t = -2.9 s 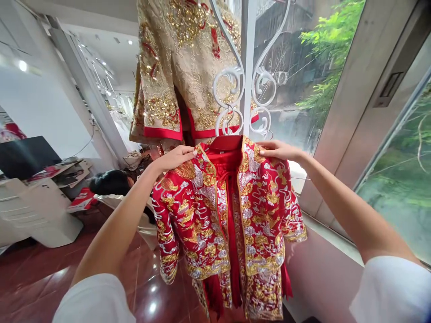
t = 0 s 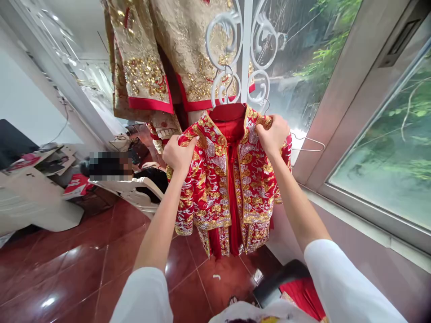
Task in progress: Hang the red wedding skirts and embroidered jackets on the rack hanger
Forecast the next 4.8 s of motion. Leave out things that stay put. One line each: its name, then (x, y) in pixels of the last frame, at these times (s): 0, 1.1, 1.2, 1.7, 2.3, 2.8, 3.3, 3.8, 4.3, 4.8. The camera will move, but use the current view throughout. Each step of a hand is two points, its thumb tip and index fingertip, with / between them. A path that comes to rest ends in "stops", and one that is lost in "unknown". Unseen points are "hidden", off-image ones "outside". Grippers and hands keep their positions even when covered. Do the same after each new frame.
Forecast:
red embroidered jacket outfit on its hanger: (229, 178) (220, 178) (221, 178) (229, 173) (222, 170) (217, 164) stops
left hand: (193, 139)/(183, 142) (218, 193)/(218, 198) (217, 196)/(218, 200) (233, 186)/(235, 183) (234, 229)/(234, 232) (234, 232)/(232, 231) (242, 231)/(239, 224) (246, 229)/(246, 223) (246, 232)/(239, 223) (247, 235)/(239, 226)
right hand: (260, 123)/(266, 118) (242, 176)/(250, 163) (249, 178)/(249, 177) (237, 180)/(241, 186) (250, 220)/(257, 216) (248, 223)/(249, 220) (250, 230)/(250, 219) (252, 234)/(252, 224) (252, 234)/(253, 226) (250, 232)/(251, 229)

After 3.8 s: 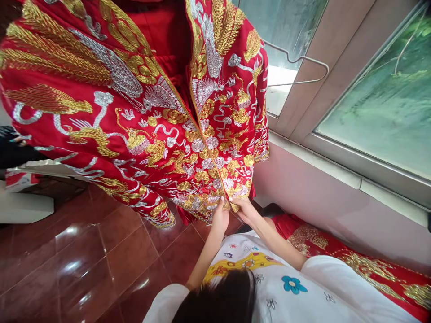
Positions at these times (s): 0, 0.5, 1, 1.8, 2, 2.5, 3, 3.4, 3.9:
red embroidered jacket outfit on its hanger: (178, 121) (179, 123) (178, 123) (179, 120) (182, 122) (189, 137) (189, 146) (185, 143) (186, 143)
left hand: (224, 195)/(224, 188) (225, 198)/(217, 190) (226, 201)/(218, 193) (227, 204)/(224, 200) (228, 202)/(225, 204) (223, 200)/(221, 197) (220, 196)/(219, 200) (213, 193)/(212, 200) outside/(42, 50)
right hand: (230, 200)/(231, 189) (230, 200)/(232, 191) (228, 197)/(230, 193) (225, 202)/(232, 208) (224, 202)/(226, 205) (208, 162)/(208, 167) (173, 80)/(173, 77) (158, 46)/(149, 41) outside/(219, 30)

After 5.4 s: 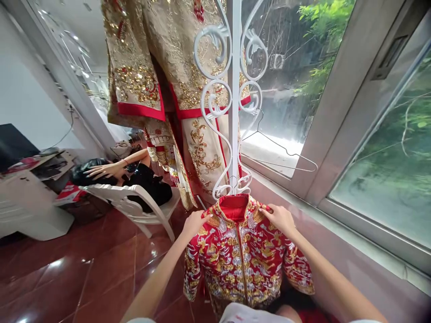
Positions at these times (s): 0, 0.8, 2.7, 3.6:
red embroidered jacket outfit on its hanger: (241, 256) (227, 246) hidden hidden
red pleated skirt with gold trim: (320, 317) (320, 317) outside outside
left hand: (210, 214)/(204, 220) (222, 194)/(217, 195) outside unknown
right hand: (261, 208)/(269, 216) (292, 144)/(293, 145) unknown

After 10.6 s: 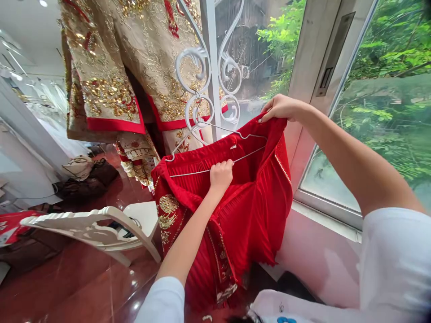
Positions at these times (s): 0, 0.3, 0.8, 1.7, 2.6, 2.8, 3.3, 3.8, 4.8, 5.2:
white wire hanger: (214, 149) (209, 150) (202, 148) (193, 150) (201, 150) (207, 151) (201, 147) (202, 148) (197, 147) (197, 152)
red pleated skirt with gold trim: (226, 211) (218, 218) (221, 221) (198, 232) (208, 223) (213, 214) (209, 215) (210, 214) (214, 219) (212, 219)
left hand: (231, 164)/(229, 166) (230, 166)/(231, 167) (165, 180)/(161, 184) (82, 98)/(89, 114) (221, 166)/(219, 170) (224, 168)/(222, 172) (219, 175)/(218, 166) (184, 230)/(165, 227) (129, 180)/(130, 193) unknown
right hand: (261, 108)/(264, 119) (244, 153)/(240, 153) (191, 125)/(200, 129) (184, 123)/(194, 126) (245, 147)/(241, 144) (255, 123)/(252, 131) (249, 171)/(242, 156) (249, 183)/(249, 177) (185, 162)/(183, 160) (183, 176)/(185, 181)

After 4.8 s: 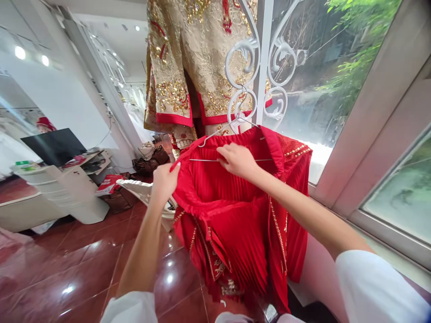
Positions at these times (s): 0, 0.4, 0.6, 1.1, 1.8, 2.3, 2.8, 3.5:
white wire hanger: (236, 142) (234, 147) (240, 148) (245, 145) (252, 143) (243, 145) stops
red pleated skirt with gold trim: (242, 215) (240, 214) (239, 214) (246, 213) (249, 207) (242, 211) (242, 210) (244, 207)
right hand: (222, 155)/(221, 153) (218, 168)/(219, 173) (217, 169)/(217, 172) (220, 165)/(217, 167) (304, 100)/(300, 113) (284, 164)/(274, 147) (291, 191)/(303, 177) (283, 209)/(278, 213)

